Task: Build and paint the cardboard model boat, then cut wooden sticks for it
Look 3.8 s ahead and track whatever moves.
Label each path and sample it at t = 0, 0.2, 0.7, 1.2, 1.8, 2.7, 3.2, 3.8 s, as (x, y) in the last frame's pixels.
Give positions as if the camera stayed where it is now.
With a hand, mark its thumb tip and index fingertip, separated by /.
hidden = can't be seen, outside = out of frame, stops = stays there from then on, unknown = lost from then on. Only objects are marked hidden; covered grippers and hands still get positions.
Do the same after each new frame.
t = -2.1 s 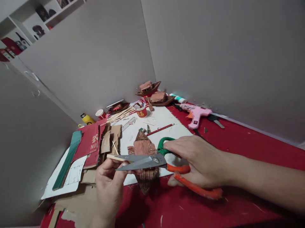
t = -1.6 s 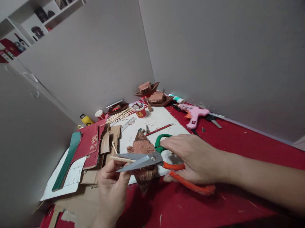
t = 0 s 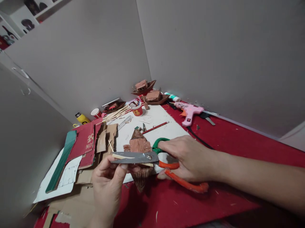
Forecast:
scissors with green and orange handles: (156, 158) (156, 158) (156, 157) (156, 158) (162, 150) (160, 147) (161, 142) (160, 140)
short wooden stick: (132, 161) (133, 160) (138, 162) (137, 162) (127, 169) (115, 161) (118, 147) (131, 151)
left hand: (126, 160)/(125, 161) (127, 159)/(126, 161) (135, 161)/(135, 162) (134, 162)/(136, 161) (123, 156)/(123, 156) (114, 149)/(117, 144) (119, 140)/(118, 138) (124, 139)/(123, 141)
right hand: (157, 174)/(167, 159) (157, 175)/(169, 161) (158, 174)/(167, 158) (159, 171)/(172, 160) (163, 166)/(171, 152) (159, 161)/(170, 152) (160, 158)/(175, 150) (158, 154)/(171, 147)

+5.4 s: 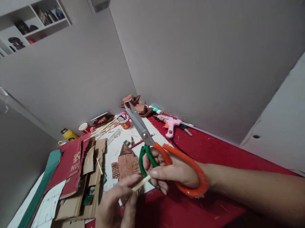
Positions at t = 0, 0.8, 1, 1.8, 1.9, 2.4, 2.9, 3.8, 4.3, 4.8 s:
scissors with green and orange handles: (150, 142) (156, 163) (158, 161) (146, 171) (146, 171) (144, 170) stops
short wooden stick: (135, 189) (131, 178) (133, 180) (101, 169) (95, 171) (93, 174) (96, 176) stops
right hand: (146, 176)/(146, 169) (152, 190)/(150, 187) (150, 188)/(152, 185) (149, 191)/(157, 179) (149, 193)/(155, 178) (147, 190)/(152, 170) (146, 185)/(153, 169) (145, 186)/(156, 171) stops

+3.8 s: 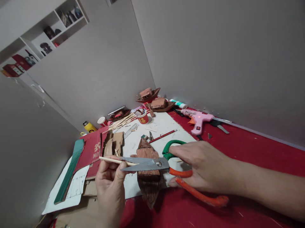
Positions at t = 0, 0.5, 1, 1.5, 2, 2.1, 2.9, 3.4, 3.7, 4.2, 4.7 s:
short wooden stick: (119, 162) (119, 163) (121, 164) (123, 164) (124, 164) (124, 164) (124, 165) (123, 164) (124, 160) (129, 161) (130, 162)
left hand: (123, 162)/(119, 160) (110, 159)/(111, 157) (110, 159)/(110, 160) (111, 159)/(111, 160) (113, 161)/(113, 161) (113, 161)/(113, 161) (113, 162)/(112, 161) (113, 160)/(113, 160) (121, 163)/(117, 154) (130, 163)/(125, 162) (134, 165)/(128, 162)
right hand: (167, 180)/(180, 166) (169, 178)/(181, 164) (169, 179)/(182, 165) (171, 179)/(182, 165) (170, 176)/(186, 166) (171, 175)/(183, 165) (173, 174)/(185, 166) (171, 183)/(185, 170) (170, 177)/(182, 167) (170, 172)/(183, 166) (167, 177)/(180, 166)

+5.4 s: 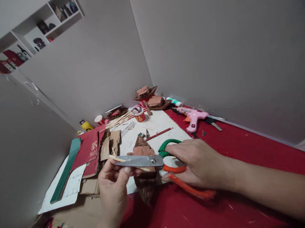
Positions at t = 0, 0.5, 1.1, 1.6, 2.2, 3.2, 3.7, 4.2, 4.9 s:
short wooden stick: (128, 162) (130, 162) (130, 163) (130, 162) (128, 161) (130, 163) (136, 167) (138, 167) (140, 168)
left hand: (130, 165)/(125, 163) (131, 163)/(129, 164) (127, 165)/(127, 163) (124, 164)/(125, 166) (122, 162)/(120, 163) (126, 165)/(121, 168) (129, 168)/(125, 169) (132, 167)/(126, 166) (133, 166)/(130, 165)
right hand: (163, 171)/(174, 162) (164, 172)/(174, 161) (163, 174)/(174, 161) (162, 172)/(174, 161) (162, 176)/(172, 164) stops

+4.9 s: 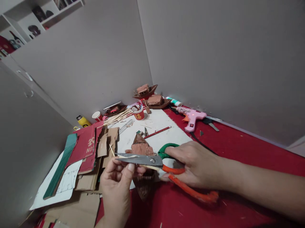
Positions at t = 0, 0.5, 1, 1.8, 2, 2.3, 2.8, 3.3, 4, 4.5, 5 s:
scissors with green and orange handles: (159, 161) (160, 162) (161, 164) (160, 163) (162, 166) (165, 155) (163, 161) (169, 158) (174, 145) (163, 156) (158, 146)
short wooden stick: (139, 165) (143, 166) (143, 168) (146, 170) (149, 174) (137, 168) (142, 168) (147, 170) (160, 182) (129, 163) (131, 147)
left hand: (133, 163)/(129, 162) (138, 164)/(134, 161) (138, 166)/(135, 163) (143, 167)/(141, 165) (145, 171)/(142, 167) (132, 167)/(130, 168) (136, 162)/(132, 164) (141, 165)/(140, 166) (164, 180)/(165, 189) (128, 157)/(128, 159) (133, 145)/(128, 146)
right hand: (161, 174)/(173, 165) (161, 177)/(173, 165) (164, 173)/(176, 166) (169, 166)/(174, 163) (170, 167)/(177, 167) (168, 164)/(179, 163) (167, 182)/(164, 175) (172, 185)/(167, 173) (165, 171)/(162, 161) (165, 171)/(172, 164) (160, 160)/(168, 148)

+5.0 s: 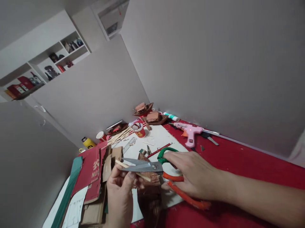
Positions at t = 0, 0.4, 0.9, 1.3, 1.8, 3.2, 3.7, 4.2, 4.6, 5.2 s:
scissors with green and orange handles: (160, 167) (161, 172) (162, 176) (162, 177) (163, 176) (163, 175) (163, 176) (164, 178) stops
short wooden stick: (133, 171) (137, 173) (139, 176) (136, 178) (124, 177) (117, 176) (117, 176) (118, 175) (118, 175) (120, 177)
left hand: (134, 169)/(130, 170) (142, 172)/(137, 177) (140, 177)/(138, 174) (129, 179)/(131, 179) (120, 178)/(119, 180) (111, 178)/(113, 176) (112, 178)/(112, 175) (113, 177)/(113, 175) (113, 176)/(112, 177) (116, 178)/(115, 180)
right hand: (164, 183)/(170, 170) (165, 179)/(172, 172) (165, 184)/(174, 175) (166, 192)/(175, 177) (166, 191)/(175, 177) (166, 191)/(177, 177) (167, 193)/(177, 179) (168, 196)/(179, 182) stops

